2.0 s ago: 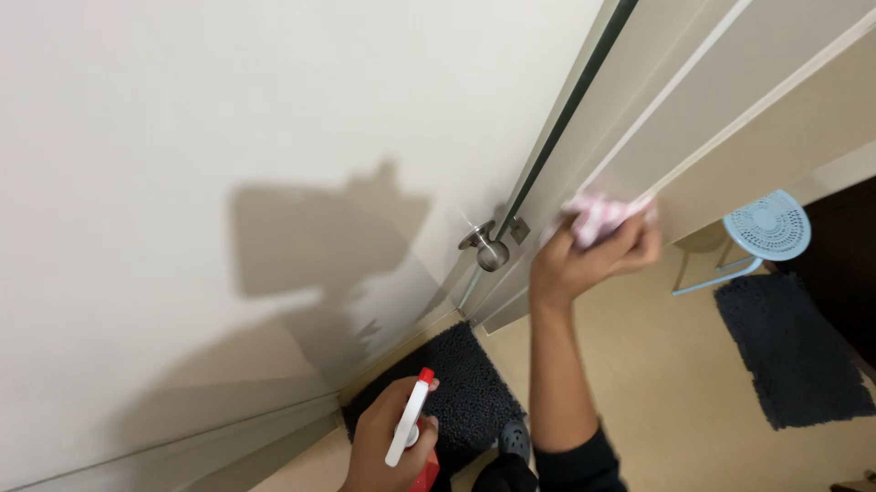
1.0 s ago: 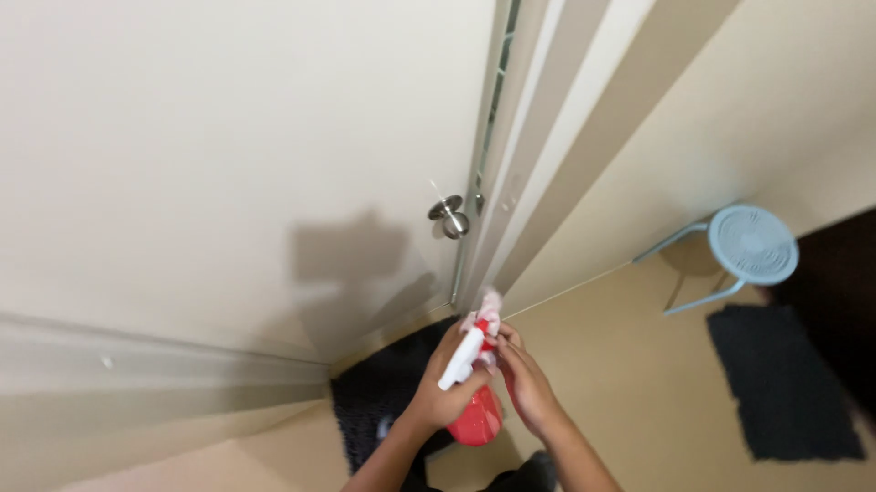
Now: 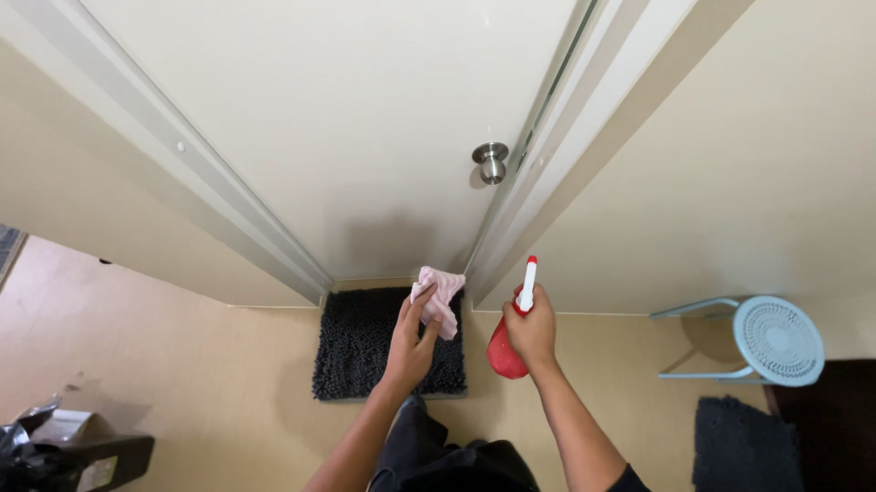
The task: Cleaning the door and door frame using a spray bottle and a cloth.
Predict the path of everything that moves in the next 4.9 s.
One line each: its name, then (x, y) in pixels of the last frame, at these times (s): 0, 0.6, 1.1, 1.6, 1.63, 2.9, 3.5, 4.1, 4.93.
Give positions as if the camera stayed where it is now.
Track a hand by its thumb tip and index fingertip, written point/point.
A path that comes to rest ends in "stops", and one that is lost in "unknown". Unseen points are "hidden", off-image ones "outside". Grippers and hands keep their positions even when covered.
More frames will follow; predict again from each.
red spray bottle with white trigger head: (515, 331) (521, 346) (558, 326) (558, 344) (556, 349) (569, 356) (604, 371) (639, 299) (575, 262)
pink and white striped cloth: (439, 297) (495, 139) (486, 104) (480, 127) (475, 145) (471, 182) (502, 229) (491, 258) (603, 71)
left hand: (439, 321)/(434, 289) (484, 156)/(481, 134) (493, 111)/(468, 85) (492, 155)/(470, 132) (487, 170)/(466, 149) (484, 208)/(475, 195) (504, 245)/(491, 244) (482, 278)/(482, 246) (595, 114)/(585, 77)
right hand: (508, 305)/(518, 293) (511, 314)/(517, 296) (546, 323)/(546, 302) (541, 330)/(537, 307) (540, 332)/(535, 309) (551, 353)/(538, 329) (591, 353)/(595, 327) (632, 267)/(639, 223) (580, 231)/(594, 204)

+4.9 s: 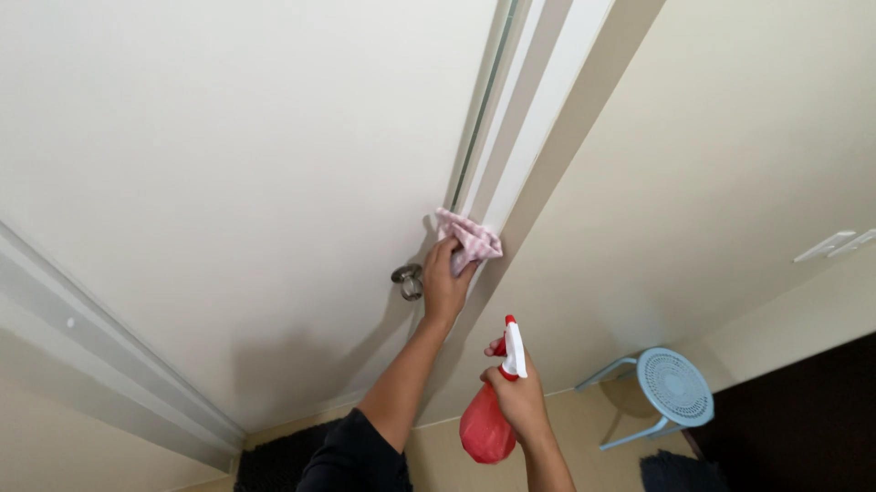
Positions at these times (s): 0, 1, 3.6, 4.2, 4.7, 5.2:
red spray bottle with white trigger head: (494, 403) (513, 373) (584, 367) (556, 272) (500, 351) (515, 365)
pink and white striped cloth: (469, 238) outside outside (453, 304) (492, 185) (625, 31)
left hand: (474, 269)/(457, 244) outside (642, 32)/outside (457, 303)/(460, 290) (502, 183)/(501, 172) (608, 69)/(600, 9)
right hand: (490, 374)/(495, 345) (495, 390)/(505, 354) (579, 356)/(578, 350) (551, 223)/(561, 215) (489, 319)/(494, 313) (490, 374)/(498, 364)

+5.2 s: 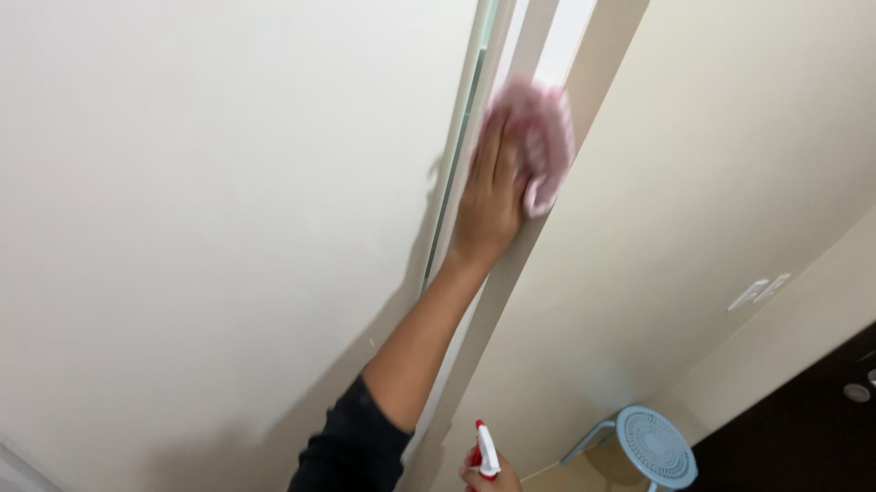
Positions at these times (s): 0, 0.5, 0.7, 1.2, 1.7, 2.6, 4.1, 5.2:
red spray bottle with white trigger head: (485, 455) (477, 485) outside outside outside outside (413, 490) (391, 482)
pink and white striped cloth: (537, 139) (446, 328) (491, 217) (446, 337) (371, 477) (362, 374) (414, 273) (431, 289)
left hand: (528, 170)/(511, 123) (456, 337)/(431, 304) (508, 232)/(475, 189) (447, 353)/(441, 325) (359, 454)/(389, 444) (327, 364)/(364, 349) (438, 284)/(410, 227) (446, 313)/(447, 276)
right hand: (459, 470)/(467, 456) (460, 454)/(466, 435) (463, 460)/(468, 442) (470, 470)/(478, 453) outside (506, 465)/(523, 442) (421, 436)/(445, 422) (404, 430)/(438, 403)

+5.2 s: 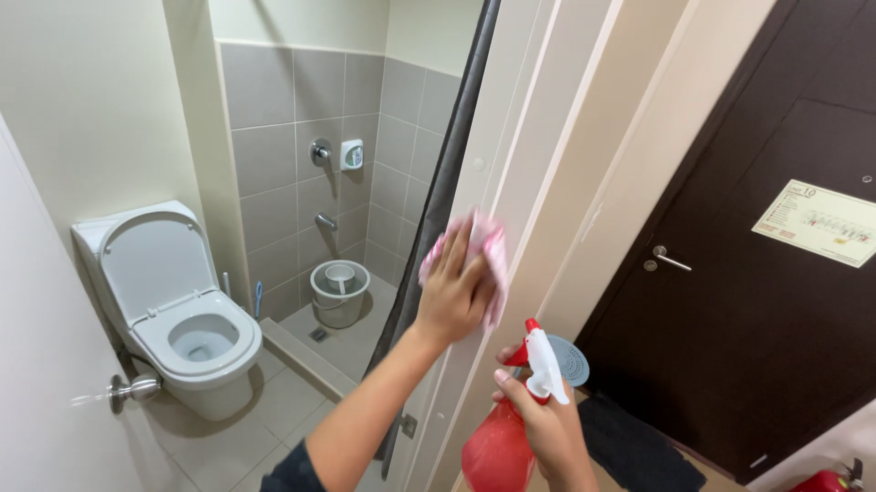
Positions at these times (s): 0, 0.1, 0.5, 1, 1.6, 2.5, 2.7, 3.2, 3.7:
red spray bottle with white trigger head: (511, 424) (506, 424) (512, 423) (503, 443) (484, 465) outside outside outside outside
pink and white striped cloth: (475, 260) (498, 188) (484, 261) (478, 281) (422, 458) (404, 257) (450, 226) (399, 404) (393, 409)
left hand: (489, 276)/(492, 241) (520, 210)/(523, 166) (499, 281)/(498, 246) (494, 299)/(491, 264) (411, 469)/(418, 442) (397, 276)/(394, 249) (475, 256)/(457, 220) (417, 414)/(384, 385) (422, 422)/(386, 394)
right hand: (504, 377)/(510, 348) (495, 379)/(502, 351) (504, 379)/(514, 350) (496, 401)/(507, 368) (471, 429)/(478, 393) (428, 485)/(431, 476) outside/(435, 483) (438, 484)/(438, 457) outside/(465, 473)

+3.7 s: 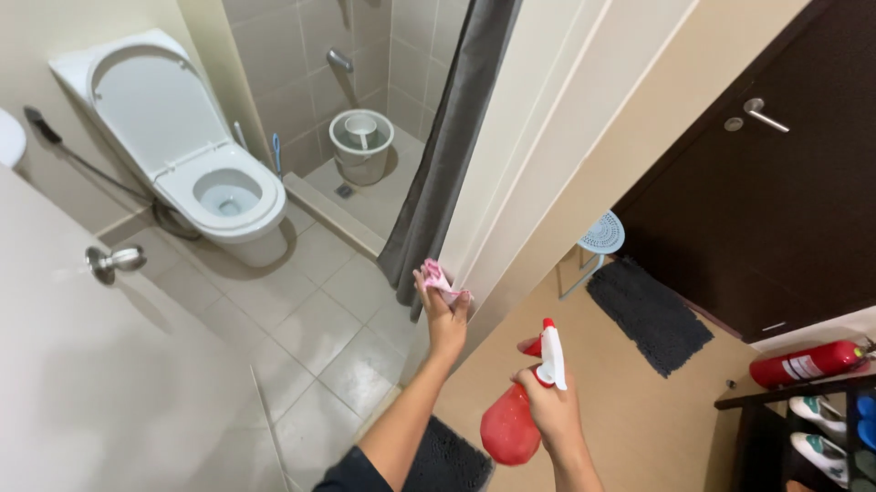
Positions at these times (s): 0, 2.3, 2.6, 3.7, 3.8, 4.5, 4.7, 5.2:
red spray bottle with white trigger head: (520, 406) (551, 288) (515, 328) (504, 376) (499, 397) (526, 425) (552, 415) (617, 379)
pink and white striped cloth: (441, 282) (505, 54) outside (465, 199) (435, 272) (596, 56) (564, 15) (435, 202)
left hand: (473, 296)/(433, 266) (524, 80)/(524, 67) outside (472, 211)/(468, 194) (439, 275)/(444, 269) (608, 64)/(604, 35) (578, 14)/outside (455, 198)/(413, 197)
right hand: (519, 375)/(522, 349) (517, 305)/(530, 269) (485, 331)/(492, 288) (494, 330)/(495, 322) (484, 352)/(486, 344) (514, 388)/(513, 366) (540, 383)/(537, 357) (597, 351)/(589, 325)

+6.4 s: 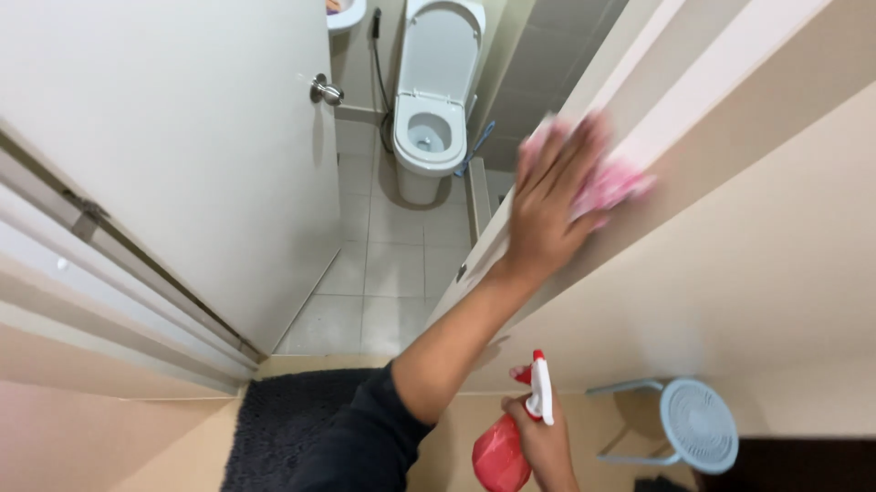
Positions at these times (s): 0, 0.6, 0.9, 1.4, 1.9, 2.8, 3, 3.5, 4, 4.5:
red spray bottle with white trigger head: (512, 435) (549, 416) (551, 417) (516, 405) (533, 419) (448, 382) (429, 406) (464, 436) (512, 424) (503, 438)
pink and white striped cloth: (595, 171) (668, 65) (519, 189) (520, 202) (427, 331) (336, 359) (343, 328) (487, 141) (445, 283) (500, 219)
left hand: (611, 205)/(593, 135) (652, 52)/outside (522, 191)/(503, 151) (521, 214)/(503, 183) (424, 323)/(424, 321) (328, 355)/(332, 342) (328, 320)/(336, 307) (516, 175)/(465, 116) (464, 303)/(433, 269) (492, 243)/(494, 197)
right hand: (507, 403)/(517, 373) (540, 386)/(541, 356) (541, 392)/(546, 361) (509, 376)/(513, 344) (519, 386)/(524, 358) (446, 337)/(462, 324) (428, 358)/(433, 351) (459, 394)/(466, 390) (499, 390)/(506, 382) (490, 405)/(495, 391)

